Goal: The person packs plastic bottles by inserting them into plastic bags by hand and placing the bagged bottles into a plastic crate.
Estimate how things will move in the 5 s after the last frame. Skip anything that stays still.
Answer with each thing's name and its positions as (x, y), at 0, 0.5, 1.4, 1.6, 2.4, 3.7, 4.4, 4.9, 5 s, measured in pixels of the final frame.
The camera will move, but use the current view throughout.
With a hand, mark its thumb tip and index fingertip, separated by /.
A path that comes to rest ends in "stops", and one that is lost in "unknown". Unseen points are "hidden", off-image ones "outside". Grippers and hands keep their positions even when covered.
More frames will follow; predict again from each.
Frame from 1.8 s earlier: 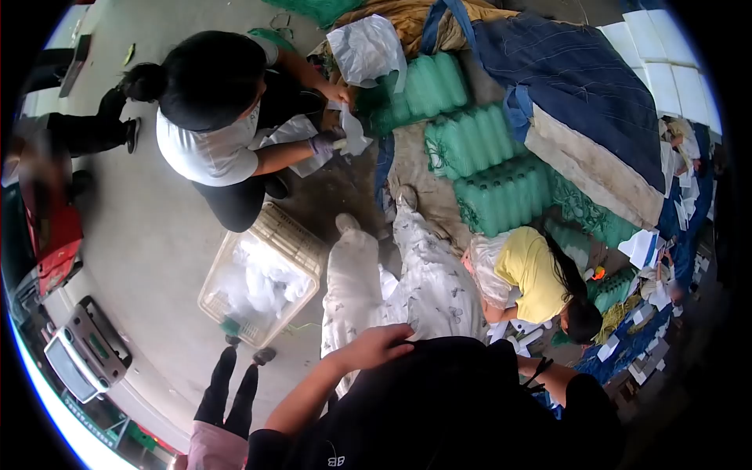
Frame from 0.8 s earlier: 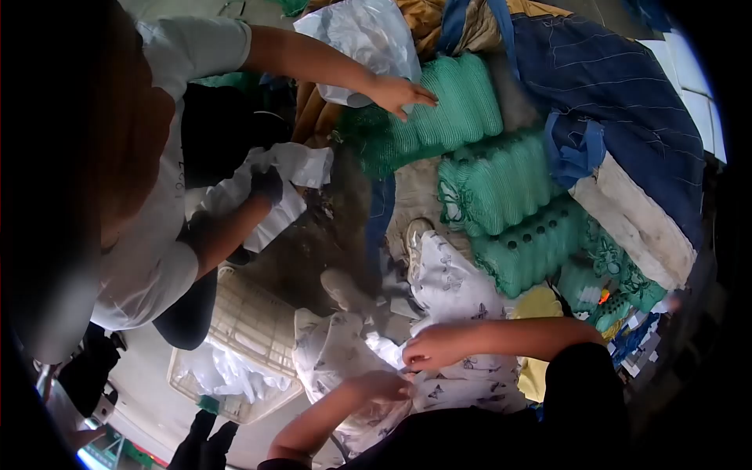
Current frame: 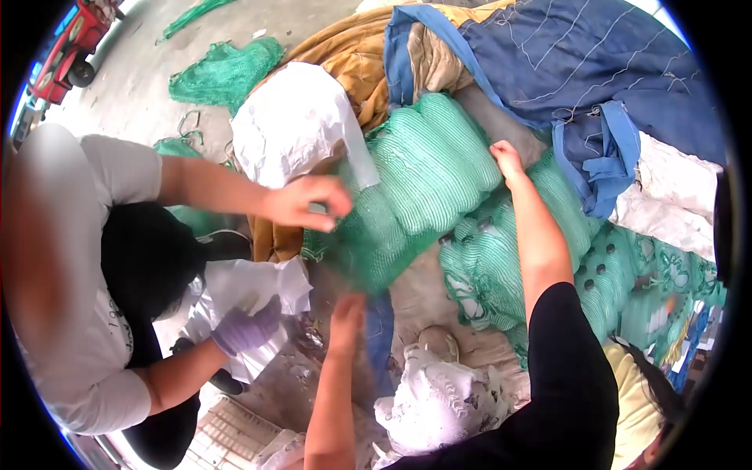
green mesh sack: (417, 182) (387, 198) (422, 140) (403, 151) (406, 161) stops
white plastic bottle: hidden hidden (250, 383) (263, 366) (294, 335) stops
translucent white plastic bag: hidden hidden hidden (224, 347) (224, 347) (299, 341) (306, 369) (255, 382) (258, 379)
left hand: (361, 302)/(362, 298) (387, 326)/(378, 322) (513, 275)/(516, 220) (295, 344)/(262, 335) (257, 362)/(233, 349) (267, 374)/(257, 365) (231, 384)/(243, 382) (217, 403)/(217, 395) (223, 401)/(225, 389)
right hand: (490, 143)/(487, 147) (464, 179)/(461, 180) unknown

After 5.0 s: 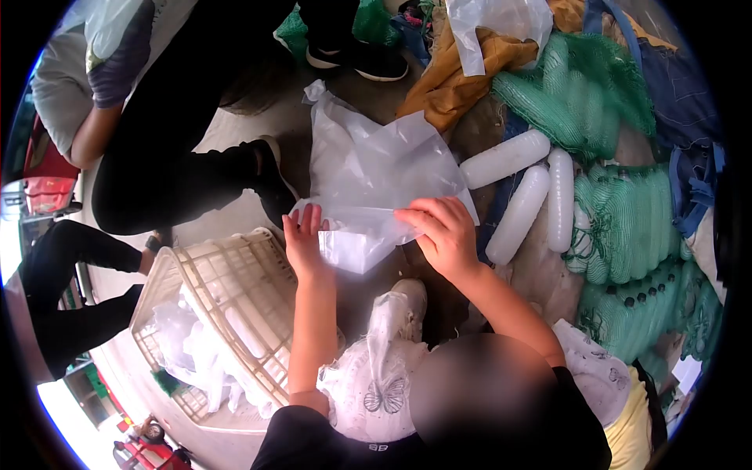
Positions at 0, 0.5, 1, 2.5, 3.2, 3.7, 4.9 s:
white plastic bottle: (518, 215) (518, 215) (518, 215) (517, 216) (344, 296) (380, 263) (149, 414)
translucent white plastic bag: (376, 194) (350, 213) (356, 218) (374, 244) (358, 257) (371, 268) (129, 351)
left hand: (293, 214)/(300, 204) (324, 259)/(336, 248) (339, 247)/(336, 238) (358, 289)/(351, 276) (289, 273)/(298, 260) (387, 421)/(369, 377) (165, 418)/(158, 407)
right hand: (423, 227)/(406, 212) (392, 257)/(391, 246) (370, 243)/(373, 232) (515, 241)/(501, 230) (352, 319)/(332, 268) (321, 294)/(309, 251) (182, 385)/(145, 378)

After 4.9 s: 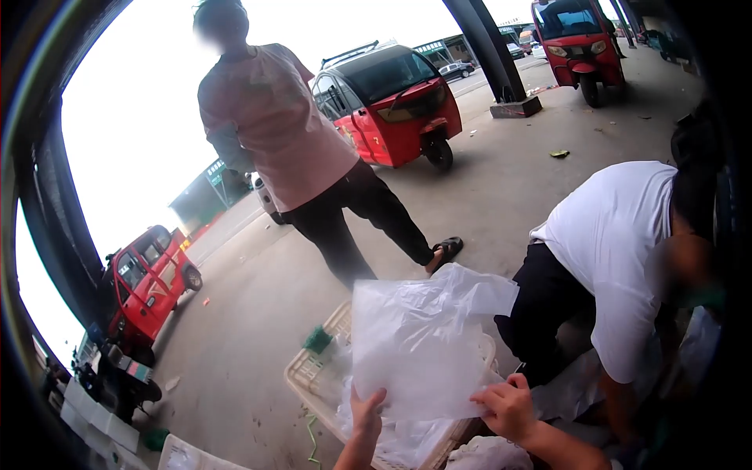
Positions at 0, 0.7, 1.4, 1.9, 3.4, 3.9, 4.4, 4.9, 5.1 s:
white plastic bottle: (423, 394) (427, 414) (448, 415) (391, 406) hidden hidden hidden hidden hidden
translucent white plastic bag: (423, 347) (424, 381) (441, 408) (372, 404) (420, 395) hidden hidden hidden hidden
translucent white plastic bag: hidden hidden hidden hidden (569, 392) (581, 391) (591, 390) (600, 388) (601, 408)
left hand: (384, 392)/(368, 375) (376, 407)/(387, 395) (402, 437)/(418, 413) (420, 420)/(425, 392) (531, 405)/(532, 391) (578, 408)/(580, 403) (597, 391)/(601, 389) (588, 401)/(590, 397) (598, 404)/(602, 400)
right hand: (477, 412)/(477, 391) (498, 438)/(489, 419) (455, 430)/(437, 428) (418, 426)/(424, 388) (553, 424)/(559, 413) (571, 412)/(587, 401) (583, 410)/(591, 401) (588, 437)/(593, 432) (610, 413)/(620, 409)

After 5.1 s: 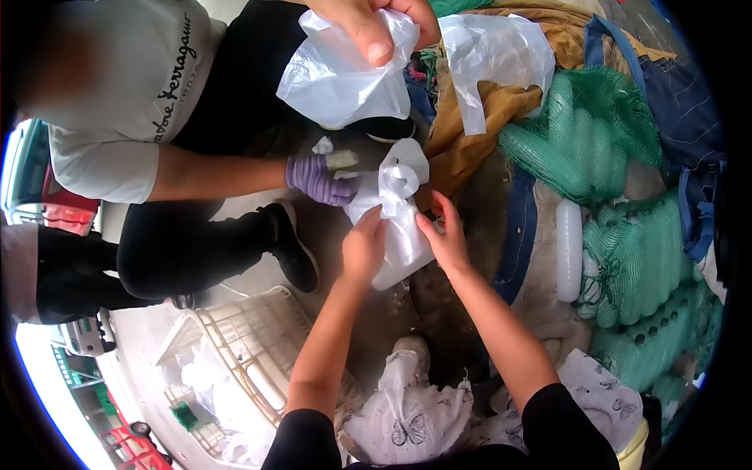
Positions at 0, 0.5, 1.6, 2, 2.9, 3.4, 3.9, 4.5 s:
white plastic bottle: (569, 250) (569, 250) (569, 250) (569, 250) (569, 250) (569, 250) (612, 277) (510, 293)
translucent white plastic bag: (397, 223) (350, 250) (563, 301) (566, 317) (562, 298) (531, 285) (523, 298) (516, 295)
left hand: (384, 225)/(385, 214) (264, 259)/(268, 252) (558, 303)/(565, 296) (552, 315)/(560, 309) (501, 303)/(484, 270) (515, 301)/(508, 285) (487, 289)/(485, 294) (458, 282)/(467, 287)
right hand: (417, 219)/(429, 198) (405, 230)/(412, 212) (561, 301)/(554, 302) (561, 312)/(554, 311) (618, 259)/(617, 265) (557, 254)/(585, 215) (607, 287)/(617, 255) (521, 315)/(521, 275)

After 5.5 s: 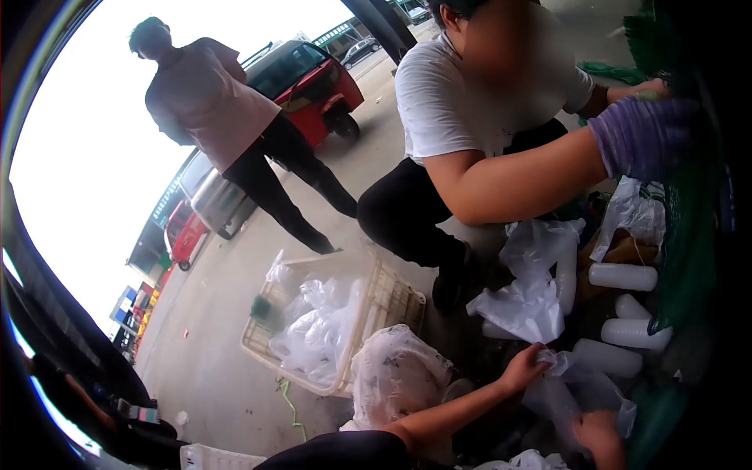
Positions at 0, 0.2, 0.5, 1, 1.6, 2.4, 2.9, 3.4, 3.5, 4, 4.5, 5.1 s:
white plastic bottle: (570, 411) (569, 411) (568, 412) (562, 423) (556, 435) (548, 437) (522, 445) (562, 362) (519, 323) (320, 331) hidden hidden
translucent white plastic bag: (578, 399) (576, 400) (581, 401) (558, 419) (576, 418) (548, 438) (522, 445) (559, 362) (513, 323) (319, 332) (346, 319) (346, 319)
translucent white plastic bag: hidden hidden hidden hidden hidden hidden hidden hidden hidden (516, 308) (533, 300) (525, 322)
left hand: (547, 365)/(547, 349) (540, 341)/(542, 333) (572, 369)/(578, 368) (541, 428)/(560, 419) (516, 439)/(555, 412) (512, 422)/(552, 398) (528, 430)/(517, 450) (537, 418)/(554, 351) (493, 398)/(500, 323) (323, 355)/(311, 336) (507, 317)/(514, 305) (538, 288)/(546, 285)
right hand: (573, 426)/(583, 426) (607, 448)/(619, 442) (603, 405)/(608, 386) (562, 426)/(564, 425) (618, 383)/(624, 376) (595, 448)/(581, 442) outside/(532, 442) (544, 400)/(565, 354) (524, 384)/(546, 326) (544, 392)/(547, 372) (565, 317)/(564, 311) (576, 322)/(591, 299)

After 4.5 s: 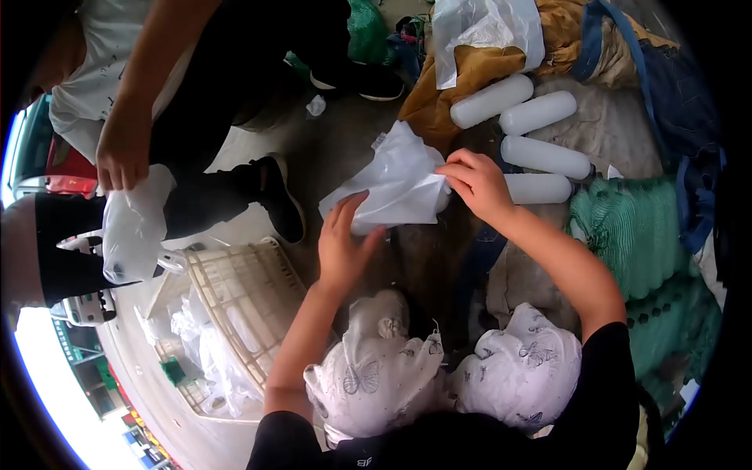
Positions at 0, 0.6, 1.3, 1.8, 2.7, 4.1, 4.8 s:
white plastic bottle: (531, 188) (531, 188) (531, 188) (531, 188) (524, 188) (477, 271) (550, 285)
translucent white plastic bag: (394, 182) (403, 228) (539, 254) (509, 250) (530, 263) (506, 274) (555, 287)
left hand: (373, 224)/(373, 205) (395, 183)/(404, 167) (496, 221)/(486, 203) (530, 262)/(520, 246) (507, 281)/(502, 266) (464, 247)/(469, 224) (534, 322)/(561, 288)
right hand: (451, 179)/(445, 173) (473, 183)/(479, 146) (552, 248)/(545, 234) (529, 280)/(527, 289) (519, 196)/(509, 175) (505, 288)/(502, 257) (572, 298)/(571, 298)

